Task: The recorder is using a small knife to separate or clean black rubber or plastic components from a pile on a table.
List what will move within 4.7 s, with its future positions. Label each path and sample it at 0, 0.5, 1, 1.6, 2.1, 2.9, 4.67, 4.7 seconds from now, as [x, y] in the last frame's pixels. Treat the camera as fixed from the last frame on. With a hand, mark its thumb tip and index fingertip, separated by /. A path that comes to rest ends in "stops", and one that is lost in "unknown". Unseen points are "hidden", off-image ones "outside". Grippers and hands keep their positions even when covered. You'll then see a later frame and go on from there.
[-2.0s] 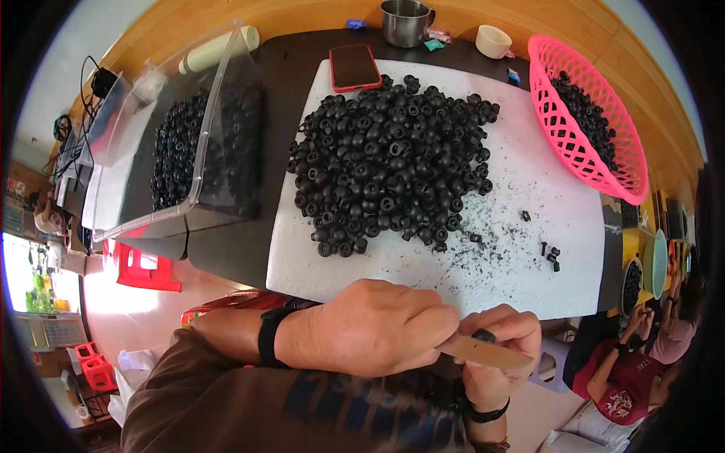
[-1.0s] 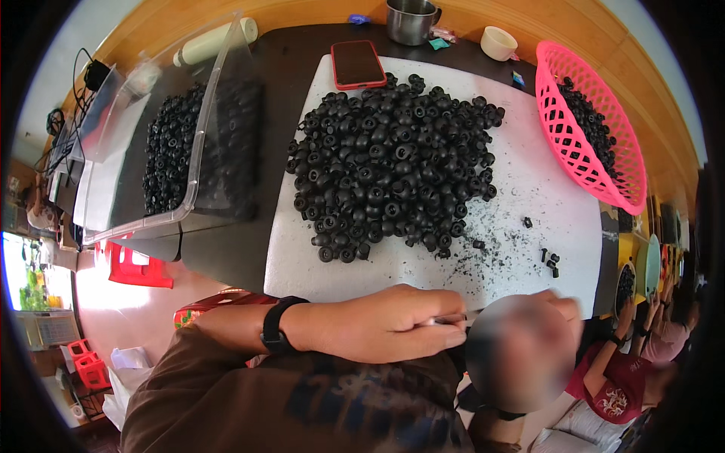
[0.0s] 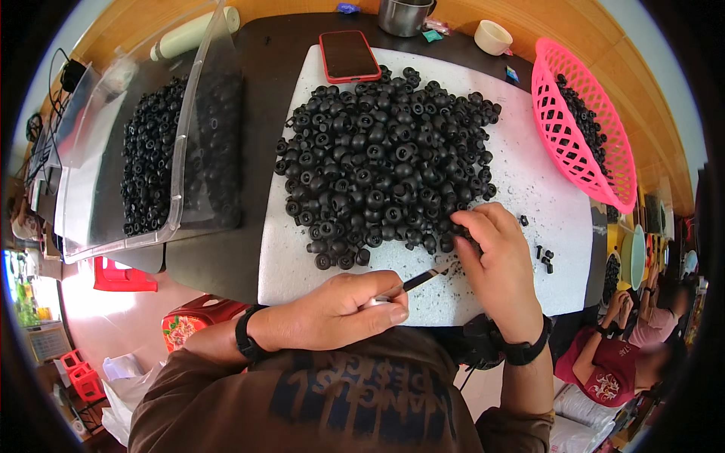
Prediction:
small knife: [402, 288] [433, 314] [465, 344] [449, 301] [494, 324] [379, 262] [458, 344] [461, 346]
small black round component: [461, 231] [487, 306] [488, 332] [497, 396] [498, 356] [656, 151] hidden hidden
left hand: [399, 313]/[395, 315] [413, 330]/[413, 320] [439, 339]/[440, 327] [423, 308]/[424, 301] [484, 356]/[465, 352] [383, 300]/[379, 304] [432, 346]/[432, 334] [434, 346]/[434, 335]
right hand: [465, 238]/[464, 220] [472, 323]/[495, 292] [473, 349]/[496, 321] [477, 411]/[491, 398] [473, 368]/[506, 349] [647, 152]/[651, 149] [466, 349]/[494, 318] [465, 351]/[494, 320]

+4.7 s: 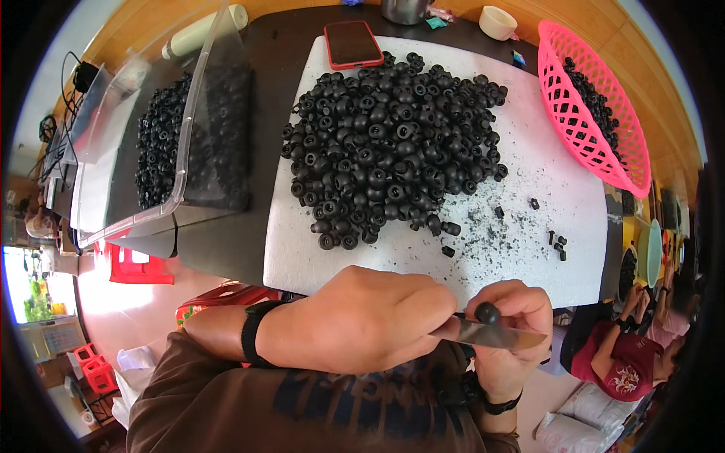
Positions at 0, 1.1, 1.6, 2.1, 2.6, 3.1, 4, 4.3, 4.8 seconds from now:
small knife: [464, 331] [481, 295] [471, 277] [360, 232] [381, 243] [446, 286] [457, 332] [458, 333] [460, 288]
small black round component: [487, 314] [506, 341] [533, 297] hidden hidden hidden hidden hidden hidden
small black round component: hidden hidden hidden hidden [451, 230] [451, 296] [481, 322] [483, 325] [499, 340]
left hand: [437, 330]/[436, 317] [469, 327]/[455, 317] [457, 305]/[450, 306] [364, 266]/[360, 272] [381, 272]/[377, 275] [431, 314]/[424, 293] [435, 327]/[432, 317] [437, 325]/[433, 318] [440, 300]/[437, 289]
right hand: [469, 336]/[500, 304] [486, 358]/[519, 330] [517, 314]/[544, 293] [575, 172]/[601, 140] [458, 242]/[461, 221] [458, 307]/[456, 262] [475, 339]/[484, 313] [474, 338]/[490, 310] [490, 358]/[506, 328]

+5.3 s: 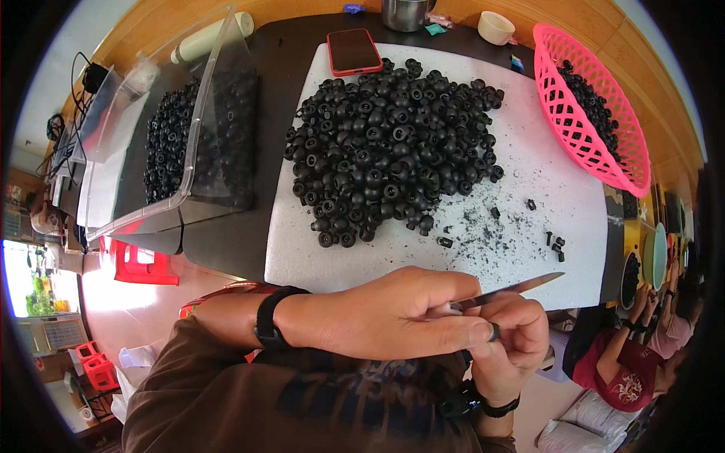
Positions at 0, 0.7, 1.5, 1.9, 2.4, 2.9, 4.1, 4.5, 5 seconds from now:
small knife: [480, 300] [461, 331] [445, 288] [418, 294] [386, 277] [421, 283] [449, 323] [446, 300] [456, 331]
small black round component: [492, 332] [487, 319] [497, 352] [646, 131] hidden hidden hidden hidden hidden
small black round component: hidden hidden hidden hidden hidden [454, 272] [470, 310] [446, 362] [483, 318]
left hand: [472, 333]/[462, 327] [436, 325]/[436, 309] [419, 299]/[424, 288] [398, 302]/[400, 294] [370, 286]/[372, 282] [397, 295]/[399, 286] [422, 316]/[424, 303] [419, 302]/[424, 292] [429, 322]/[431, 308]
right hand: [468, 344]/[496, 318] [469, 332]/[501, 307] [449, 362]/[492, 353] [644, 140]/[651, 133] [430, 241]/[439, 220] [448, 291]/[466, 252] [455, 329]/[480, 298] [436, 366]/[466, 334] [466, 328]/[497, 311]

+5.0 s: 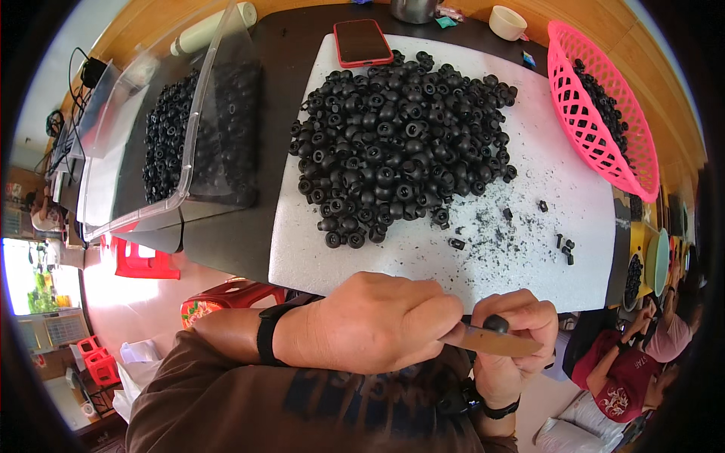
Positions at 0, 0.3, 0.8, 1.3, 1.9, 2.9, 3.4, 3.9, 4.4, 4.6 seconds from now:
small knife: [467, 337] [465, 334] [459, 330] [458, 279] [478, 294] [467, 334] [444, 290] [384, 266] [398, 279] [399, 263]
small black round component: [495, 325] [489, 326] [480, 322] [498, 333] [479, 331] [486, 324] [567, 298] hidden hidden hidden
left hand: [440, 328]/[442, 315] [438, 328]/[439, 313] [432, 326]/[431, 311] [434, 289]/[432, 279] [472, 318]/[459, 319] [444, 331]/[436, 318] [432, 305]/[423, 297] [378, 284]/[375, 283] [389, 296]/[385, 297] [394, 284]/[391, 285]
right hand: [479, 336]/[509, 318] [462, 345]/[502, 322] [455, 337]/[489, 319] [468, 342]/[502, 330] [454, 338]/[489, 322] [456, 338]/[496, 320] [553, 308]/[576, 295] [598, 164]/[619, 143] [446, 235]/[456, 217] [452, 229]/[460, 216]

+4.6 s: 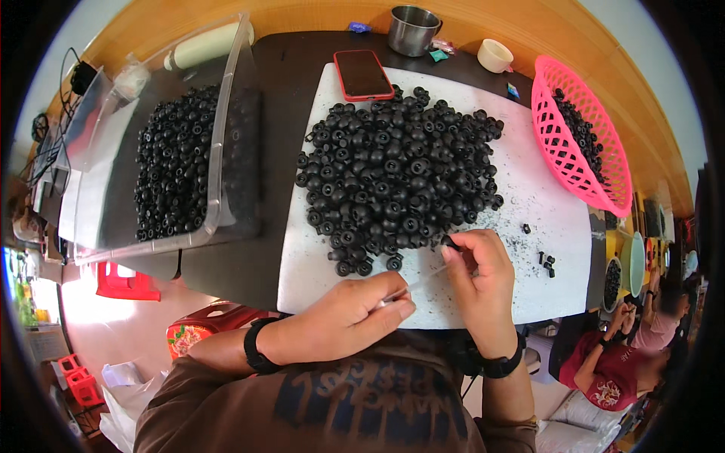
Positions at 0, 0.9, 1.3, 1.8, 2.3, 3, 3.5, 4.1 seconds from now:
small knife: [408, 288] [501, 306] [496, 323] [492, 281] [507, 300] [490, 332] [457, 293] [421, 290]
small black round component: [450, 241] [524, 315] [516, 313] [537, 325] [516, 331] [507, 321] [562, 308] hidden
left hand: [405, 307]/[400, 308] [488, 315]/[485, 309] [476, 320]/[476, 308] [477, 293]/[467, 286] [505, 327]/[491, 325] [469, 330]/[467, 320] [450, 307]/[441, 301] [415, 305]/[408, 300]
right hand: [451, 254]/[458, 243] [508, 336]/[530, 308] [500, 338]/[523, 306] [518, 337]/[541, 318] [495, 344]/[522, 319] [496, 338]/[516, 312] [550, 319]/[566, 303] [502, 216]/[512, 193]

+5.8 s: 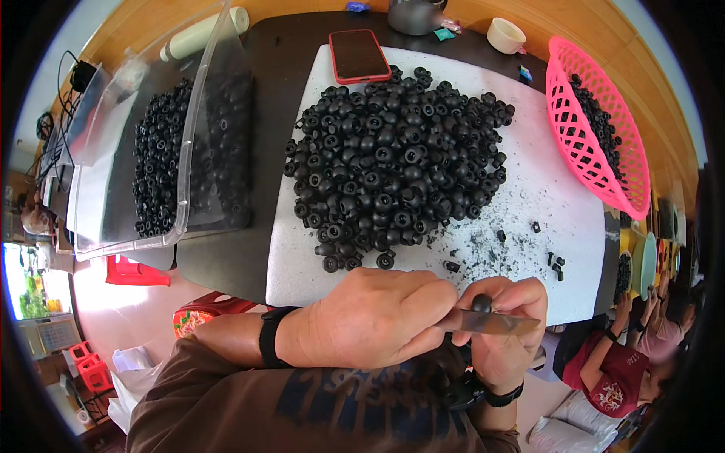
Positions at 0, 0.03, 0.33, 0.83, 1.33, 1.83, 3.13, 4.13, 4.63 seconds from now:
small knife: [464, 320] [465, 320] [469, 319] [475, 305] [488, 320] [490, 348] [493, 345] [422, 297] [409, 292]
small black round component: [481, 305] [482, 304] [486, 304] [487, 338] [521, 334] [513, 339] [513, 336] [647, 155] hidden
left hand: [440, 317]/[438, 309] [440, 317]/[438, 308] [443, 317]/[444, 304] [440, 308]/[445, 295] [461, 327]/[465, 312] [464, 343]/[463, 330] [465, 340]/[459, 331] [409, 311]/[405, 304] [395, 308]/[398, 303]
right hand: [486, 323]/[503, 298] [484, 324]/[503, 298] [465, 330]/[502, 299] [453, 364]/[477, 362] [514, 348]/[530, 316] [505, 358]/[523, 326] [504, 354]/[519, 330] [645, 161]/[650, 151] [441, 252]/[447, 228]

